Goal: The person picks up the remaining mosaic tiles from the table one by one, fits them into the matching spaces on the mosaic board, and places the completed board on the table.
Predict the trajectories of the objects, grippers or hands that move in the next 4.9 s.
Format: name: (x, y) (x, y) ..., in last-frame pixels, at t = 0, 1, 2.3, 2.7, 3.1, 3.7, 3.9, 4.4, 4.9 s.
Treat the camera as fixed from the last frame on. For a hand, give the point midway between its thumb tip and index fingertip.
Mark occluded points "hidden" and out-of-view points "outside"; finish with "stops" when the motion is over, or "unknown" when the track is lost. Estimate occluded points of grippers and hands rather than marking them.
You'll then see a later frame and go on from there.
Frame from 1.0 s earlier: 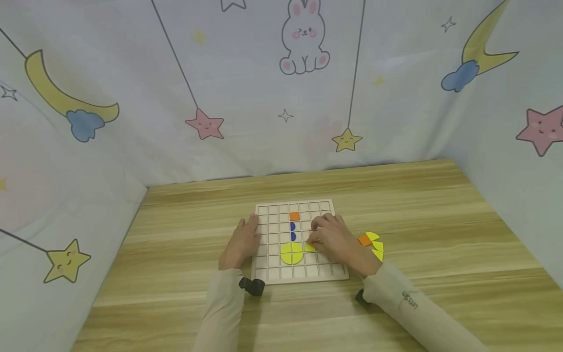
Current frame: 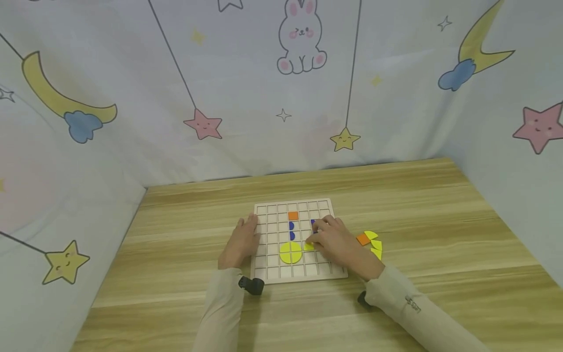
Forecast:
yellow quarter-circle tile: (370, 235) (370, 235) (370, 234) (370, 233) (371, 233) (356, 230) (347, 231) (331, 240) (322, 243)
right hand: (305, 241) (318, 239) (363, 234) (364, 234) (365, 233) (349, 230) (341, 233) (325, 241) (317, 243)

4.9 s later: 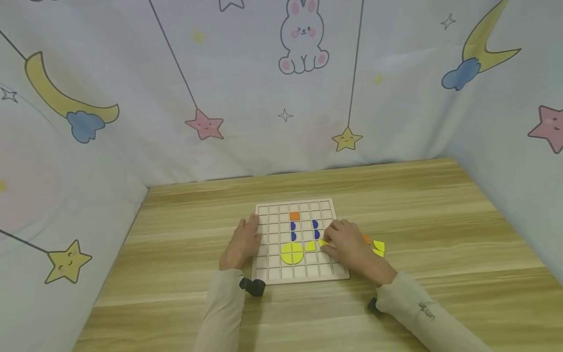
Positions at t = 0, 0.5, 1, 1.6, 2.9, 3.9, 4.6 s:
yellow quarter-circle tile: (380, 245) (380, 245) (380, 245) hidden (377, 245) (359, 238) (328, 253)
right hand: (319, 244) (317, 244) (324, 242) (355, 236) (373, 244) (355, 240) (325, 253)

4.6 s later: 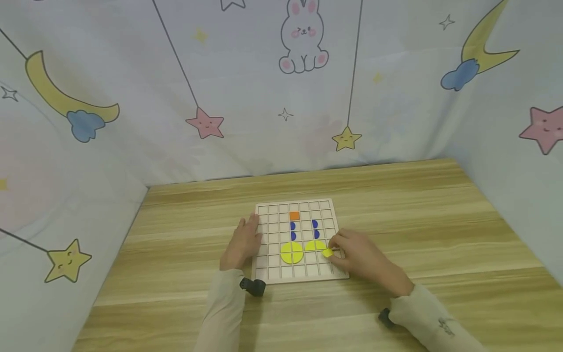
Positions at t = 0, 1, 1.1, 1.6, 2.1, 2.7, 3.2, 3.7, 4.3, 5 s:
yellow quarter-circle tile: (328, 252) (312, 256) stops
right hand: (324, 252) (308, 256) (308, 255) (306, 257) (307, 256) (309, 256) (328, 251) (357, 248) (372, 258) (371, 255)

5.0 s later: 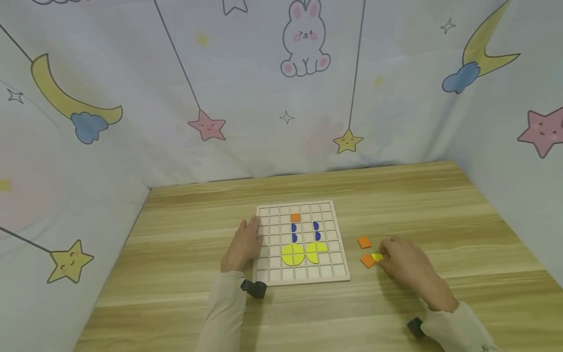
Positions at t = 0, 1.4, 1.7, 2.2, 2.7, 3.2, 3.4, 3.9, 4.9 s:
yellow quarter-circle tile: (377, 257) (336, 254) (329, 259) (324, 258) stops
right hand: (373, 257) (333, 254) (324, 258) (320, 257) (322, 254) (322, 255) (322, 255) (337, 245) (359, 241)

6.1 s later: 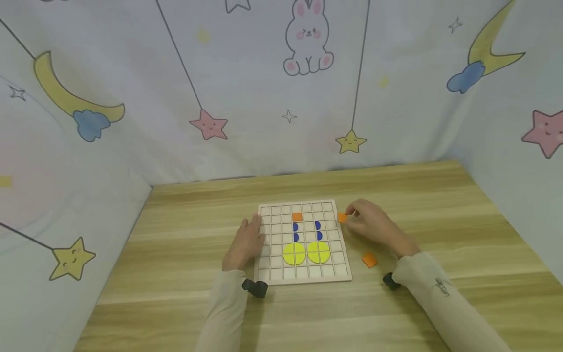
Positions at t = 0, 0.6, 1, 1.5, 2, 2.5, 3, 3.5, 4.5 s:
orange square tile: (342, 218) (320, 214) (311, 214) stops
right hand: (339, 218) (316, 214) (307, 214) (305, 215) (304, 214) (315, 211) (341, 238) (363, 259) unknown

